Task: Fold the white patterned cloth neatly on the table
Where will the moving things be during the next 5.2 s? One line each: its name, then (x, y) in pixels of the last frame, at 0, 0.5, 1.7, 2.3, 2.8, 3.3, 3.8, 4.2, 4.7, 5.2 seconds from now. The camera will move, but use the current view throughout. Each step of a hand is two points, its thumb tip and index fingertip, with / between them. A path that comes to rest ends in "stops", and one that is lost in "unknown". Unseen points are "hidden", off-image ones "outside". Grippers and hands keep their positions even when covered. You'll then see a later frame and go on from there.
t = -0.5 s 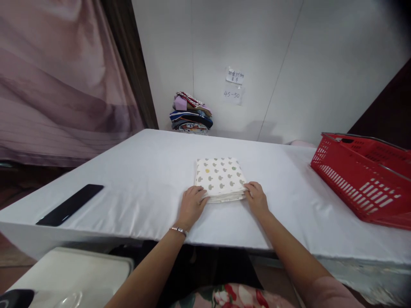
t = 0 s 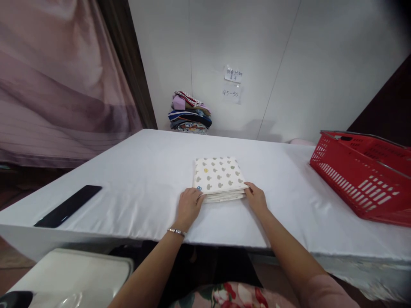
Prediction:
left hand: (204, 196)/(204, 198) (219, 195)/(220, 192) (207, 196)/(208, 197) (206, 194)/(207, 197) (211, 194)/(213, 195) (209, 196)/(216, 195) (212, 195)/(214, 196) (212, 192)/(212, 196) (211, 193)/(212, 195) (213, 197)/(216, 196)
right hand: (247, 189)/(244, 184) (249, 186)/(247, 182) (237, 194)/(232, 191) (231, 191)/(226, 191) (231, 192)/(227, 190) (232, 193)/(227, 194) (230, 195)/(226, 194) (228, 195)/(225, 191) stops

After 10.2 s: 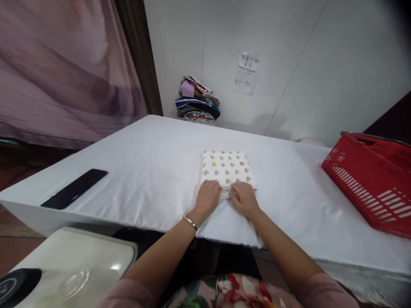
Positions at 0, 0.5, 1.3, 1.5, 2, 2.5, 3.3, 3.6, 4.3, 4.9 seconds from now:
left hand: (220, 189)/(220, 191) (220, 191)/(222, 192) (222, 193)/(223, 192) (222, 191)/(223, 192) (221, 189)/(222, 190) (221, 192)/(224, 185) (211, 191)/(216, 188) (210, 192)/(213, 190) (221, 194)/(224, 194) (224, 191)/(223, 195)
right hand: (232, 193)/(230, 188) (232, 190)/(230, 189) (232, 190)/(230, 189) (232, 191)/(230, 189) (231, 192)/(229, 187) (231, 191)/(229, 188) (231, 191)/(227, 188) (231, 192)/(227, 189) (233, 196)/(226, 190) (233, 185)/(231, 177)

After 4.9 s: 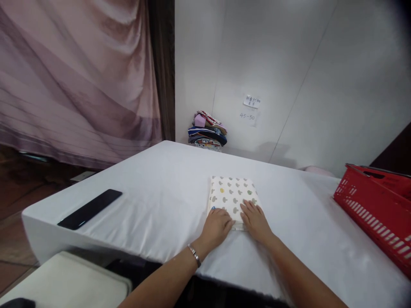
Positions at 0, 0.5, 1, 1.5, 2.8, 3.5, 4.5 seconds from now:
left hand: (234, 220)/(232, 225) (227, 208)/(226, 198) (230, 202)/(227, 195) (227, 191)/(222, 183) (206, 197)/(201, 191) (199, 210)/(200, 202) (197, 213)/(200, 206)
right hand: (242, 214)/(240, 205) (242, 194)/(244, 186) (239, 195)/(242, 188) (239, 195)/(242, 188) (245, 203)/(250, 195) (229, 208)/(225, 205) (207, 212)/(204, 208)

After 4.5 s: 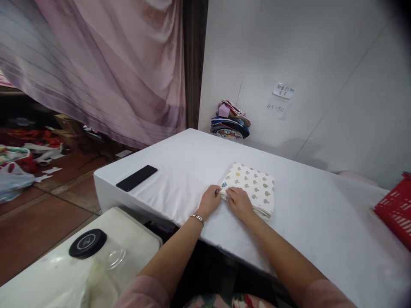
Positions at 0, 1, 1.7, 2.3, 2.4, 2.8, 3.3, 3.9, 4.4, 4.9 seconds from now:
white patterned cloth: (249, 187) (247, 186) (250, 184) (248, 187) (248, 187) (246, 187) (236, 182) (233, 183) (242, 190) (246, 191)
left hand: (218, 195)/(222, 190) (218, 195)/(220, 189) (237, 191)/(237, 182) (235, 189)/(236, 182) (233, 188)/(233, 181) (227, 186)/(221, 178) (213, 168)/(209, 164) (214, 171)/(207, 166) (214, 171)/(209, 167) (224, 192)/(222, 184)
right hand: (228, 196)/(224, 192) (247, 209)/(246, 198) (248, 208)/(245, 196) (258, 195)/(258, 188) (262, 194)/(263, 187) (264, 195)/(266, 188) (257, 196)/(251, 193) (264, 182)/(265, 180) (273, 203)/(276, 196) (275, 207)/(276, 201)

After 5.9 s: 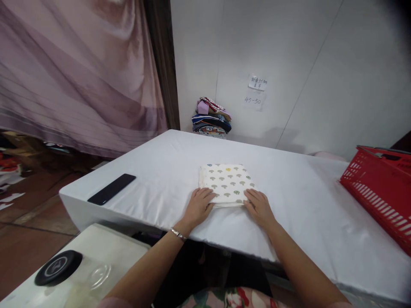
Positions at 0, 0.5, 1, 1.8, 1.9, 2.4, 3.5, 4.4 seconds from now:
left hand: (212, 203)/(218, 196) (220, 203)/(225, 196) (223, 205)/(225, 196) (223, 201)/(225, 195) (222, 199)/(223, 193) (216, 200)/(223, 195) (222, 202)/(228, 195) (223, 204)/(230, 198)
right hand: (246, 202)/(243, 193) (245, 202)/(240, 195) (242, 205)/(240, 195) (242, 204)/(240, 195) (243, 203)/(240, 195) (239, 202)/(235, 191) (238, 202)/(233, 194) (236, 203)/(229, 198)

